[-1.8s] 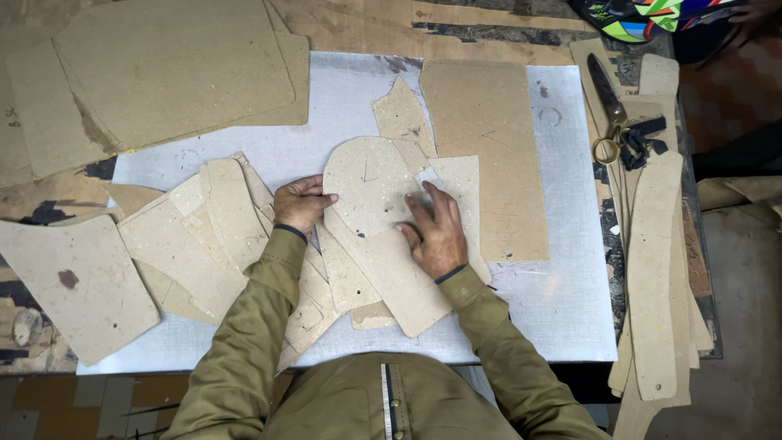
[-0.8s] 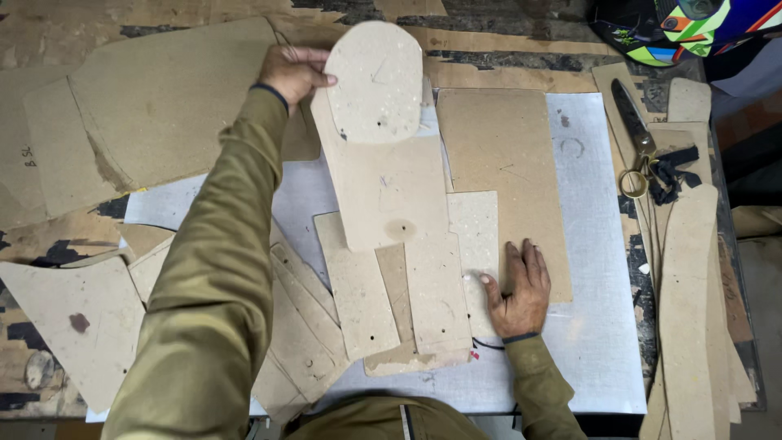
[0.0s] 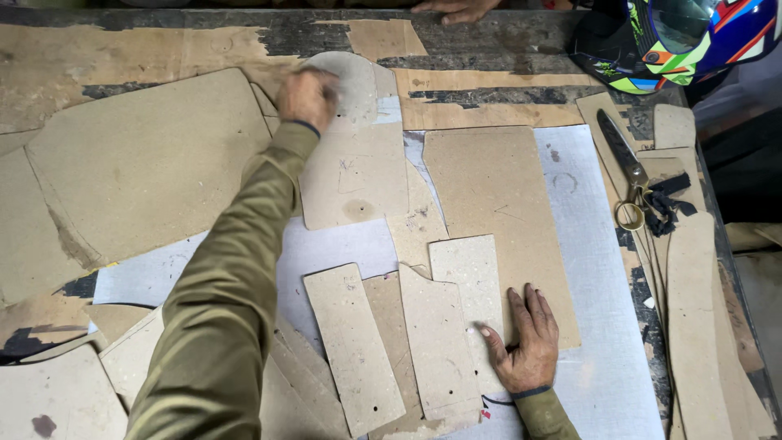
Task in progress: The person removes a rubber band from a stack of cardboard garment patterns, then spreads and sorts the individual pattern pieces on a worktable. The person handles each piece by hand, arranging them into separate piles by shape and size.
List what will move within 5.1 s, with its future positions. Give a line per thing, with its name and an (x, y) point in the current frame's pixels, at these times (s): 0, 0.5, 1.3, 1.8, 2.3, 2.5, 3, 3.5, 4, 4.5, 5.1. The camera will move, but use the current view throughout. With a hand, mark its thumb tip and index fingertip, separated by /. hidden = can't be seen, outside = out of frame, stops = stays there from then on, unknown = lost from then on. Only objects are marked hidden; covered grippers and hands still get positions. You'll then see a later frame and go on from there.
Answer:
pale curved cardboard strip: (228, 296) (228, 296) (228, 296) (270, 322) (321, 291) (322, 292) (303, 312) (367, 258) (311, 305) (307, 321) (575, 172)
brown curved cardboard strip: hidden hidden hidden hidden hidden hidden hidden (293, 349) (286, 359) (311, 327) (558, 195)
long rectangular cardboard pattern: (195, 419) (195, 419) (195, 419) (214, 410) (242, 409) (243, 391) (261, 369) stops
left hand: (342, 95)/(346, 79) (359, 228)/(359, 206) (266, 436)/(217, 409) (277, 439)/(244, 409) (294, 433)/(228, 411) (308, 436)/(261, 403) (331, 401)/(317, 369) (321, 402)/(314, 379) (326, 413)/(305, 376) (327, 429)/(315, 394) (274, 436)/(204, 421)
right hand: (480, 328)/(514, 293) (484, 328)/(515, 295) outside/(309, 386) outside/(296, 394) (348, 383)/(345, 343) (345, 395)/(347, 343) (337, 438)/(352, 373) (407, 362)/(403, 347) (366, 426)/(362, 379) (382, 396)/(378, 377) (588, 208)/(593, 189)

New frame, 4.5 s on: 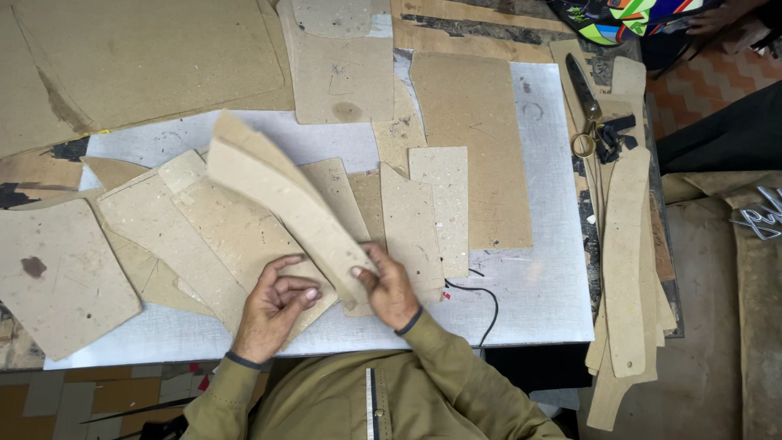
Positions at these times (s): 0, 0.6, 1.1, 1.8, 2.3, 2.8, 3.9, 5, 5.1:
pale curved cardboard strip: (290, 214) (539, 90) (533, 88) (655, 191) (512, 302) (532, 295) (571, 207) (560, 218) (560, 218)
brown curved cardboard strip: (299, 189) (522, 100) (524, 99) (523, 80) stops
left hand: (306, 291)/(297, 262) (256, 301)/(190, 281) (264, 298)/(196, 276) (258, 300)/(192, 280) (290, 307)/(231, 289) (282, 290)/(242, 266) (280, 288)/(251, 275) (258, 298)/(220, 271) (253, 298)/(217, 269)
right hand: (357, 266)/(355, 250) (547, 125)/(553, 110) (536, 140)/(560, 148) (690, 183)/(700, 145) (559, 164)/(598, 156) (460, 367)/(487, 298) (602, 257)/(610, 265) (279, 323)/(300, 250) (276, 321)/(297, 245)

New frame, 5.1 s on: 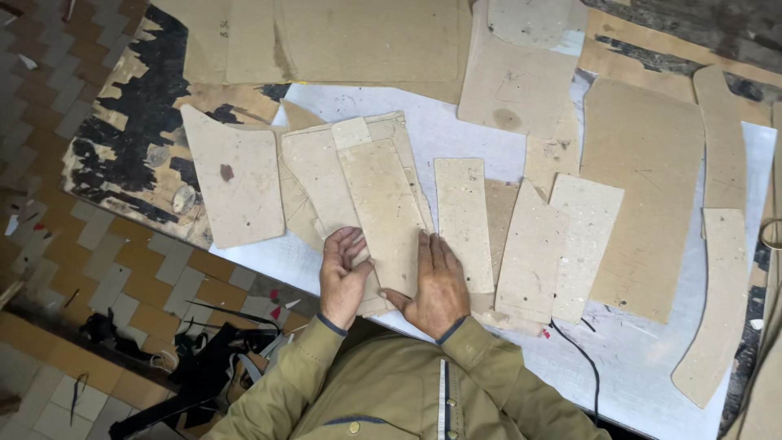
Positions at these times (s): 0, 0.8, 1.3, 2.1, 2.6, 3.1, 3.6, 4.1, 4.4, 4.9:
long rectangular cardboard pattern: (382, 214) (461, 194) (456, 186) (452, 194) (410, 200) (338, 196) (423, 212) (490, 244) (635, 240) (726, 241)
small notched cardboard pattern: hidden (398, 231) (456, 226) (460, 220) hidden hidden hidden hidden hidden hidden
narrow pale straight cardboard strip: (351, 132) (351, 132) (351, 132) (379, 191) (396, 119) hidden hidden hidden hidden hidden
left hand: (371, 264)/(351, 227) (387, 259)/(372, 227) (399, 260)/(376, 227) (408, 250)/(338, 187) (409, 240)/(412, 243) (325, 229)/(328, 202) (426, 271)/(398, 223) (480, 289)/(466, 238) (438, 276)/(429, 232) (373, 253)/(335, 230)
right hand: (385, 292)/(427, 232) (477, 262)/(475, 231) (465, 261)/(487, 225) (465, 259)/(479, 236) (414, 295)/(422, 262) (448, 272)/(486, 232) (427, 290)/(443, 251) (488, 295)/(500, 267) (636, 278)/(643, 261) (715, 261)/(754, 268)

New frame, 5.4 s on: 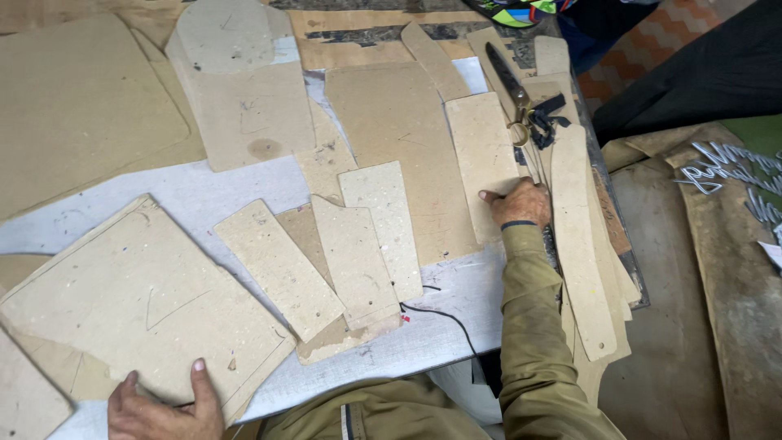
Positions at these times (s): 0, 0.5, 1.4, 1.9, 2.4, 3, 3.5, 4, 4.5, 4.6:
pale curved cardboard strip: (508, 211) (508, 211) (508, 211) (507, 228) (417, 133) stops
long rectangular cardboard pattern: (487, 165) (486, 168) (440, 64) (410, 90) stops
stack of wide flared cardboard patterns: (153, 312) (153, 312) (153, 312) (153, 312) (156, 315) (118, 319) (247, 236) stops
brown pointed cardboard pattern: outside outside outside outside outside outside (143, 320) (150, 311) (139, 317) (138, 317)
left hand: (198, 368)/(129, 384) (197, 369)/(136, 387) (196, 368)/(135, 384) (200, 368)/(136, 385) (201, 367)/(123, 376) (187, 399)/(148, 368) (221, 371)/(122, 368) (207, 352)/(85, 360) (170, 395)/(116, 384) (162, 396)/(118, 381)
right hand: (479, 195)/(522, 191) (482, 196)/(524, 193) (481, 77)/(510, 63) (493, 224)/(513, 198) (383, 166)/(371, 159) (253, 396)/(231, 317) (301, 301)/(305, 279) (321, 312)/(333, 321) (197, 403)/(209, 333) (192, 398)/(201, 327)

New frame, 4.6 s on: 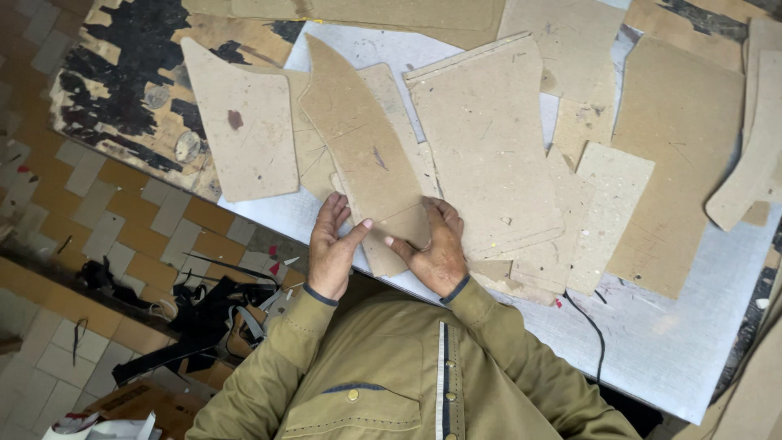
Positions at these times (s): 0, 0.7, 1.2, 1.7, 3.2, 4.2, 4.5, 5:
brown pointed cardboard pattern: (369, 156) (303, 164) (299, 165) (278, 142) (321, 224) (427, 128) stops
long grey-beige cardboard pattern: (393, 110) (374, 168) (355, 158) (314, 171) (317, 118) (475, 101) stops
pale cardboard patterns with black stain: hidden hidden (406, 183) (390, 206) (341, 234) (450, 231) stops
brown cardboard pattern with black stain: hidden hidden hidden hidden (387, 215) (559, 244) (714, 75) (685, 59)
left hand: (369, 225)/(337, 193) (332, 208)/(322, 185) (327, 209)/(320, 183) (302, 215)/(336, 192) (315, 206)/(332, 184) (533, 223)/(535, 195) (685, 54)/(673, 22) (452, 176)/(449, 155)
right hand: (389, 241)/(428, 195) (397, 247)/(430, 205) (397, 263)/(405, 213) (409, 244)/(437, 207) (427, 256)/(424, 229) (671, 294)/(655, 285) (658, 308)/(646, 310) (622, 291)/(620, 295)

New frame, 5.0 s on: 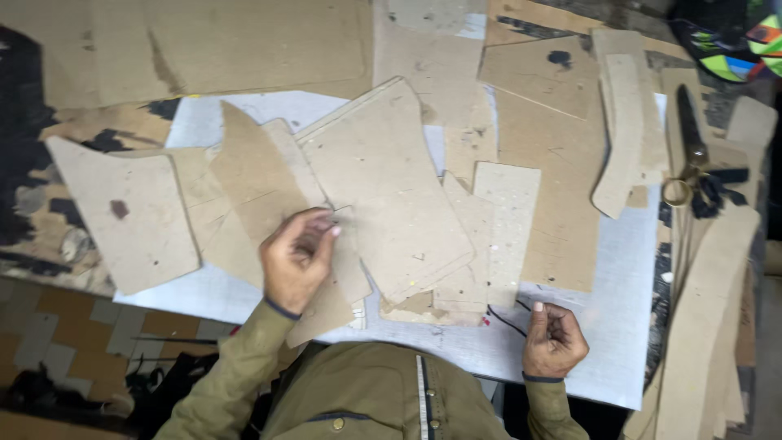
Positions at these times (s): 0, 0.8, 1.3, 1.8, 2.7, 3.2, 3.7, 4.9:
brown pointed cardboard pattern: (266, 202) (243, 240) (187, 253) (229, 243) (227, 207) (247, 276) stops
long grey-beige cardboard pattern: (299, 165) (286, 225) (199, 244) (269, 234) (292, 189) (279, 120) stops
pale cardboard patterns with black stain: (352, 275) (352, 275) (292, 272) (304, 258) (316, 211) (300, 291) stops
large angular creased cardboard pattern: (214, 220) (214, 220) (214, 220) (214, 220) (373, 128) (264, 188) stops
cardboard pattern with dark red stain: (131, 215) (131, 215) (131, 215) (131, 215) (131, 215) (155, 207) (18, 241) (445, 43)
left hand: (337, 230)/(329, 211) (256, 280)/(244, 270) (212, 288)/(249, 266) (235, 288)/(231, 267) (251, 259)/(240, 238) (148, 240)/(104, 238) (1, 259)/outside (265, 287)/(229, 263)
right hand: (534, 300)/(534, 304) (313, 302)/(321, 252) (316, 296)/(342, 252) (303, 273)/(301, 272) (417, 236)/(425, 222) (362, 269)/(366, 239) (452, 288)/(455, 272) (495, 104)/(493, 81)

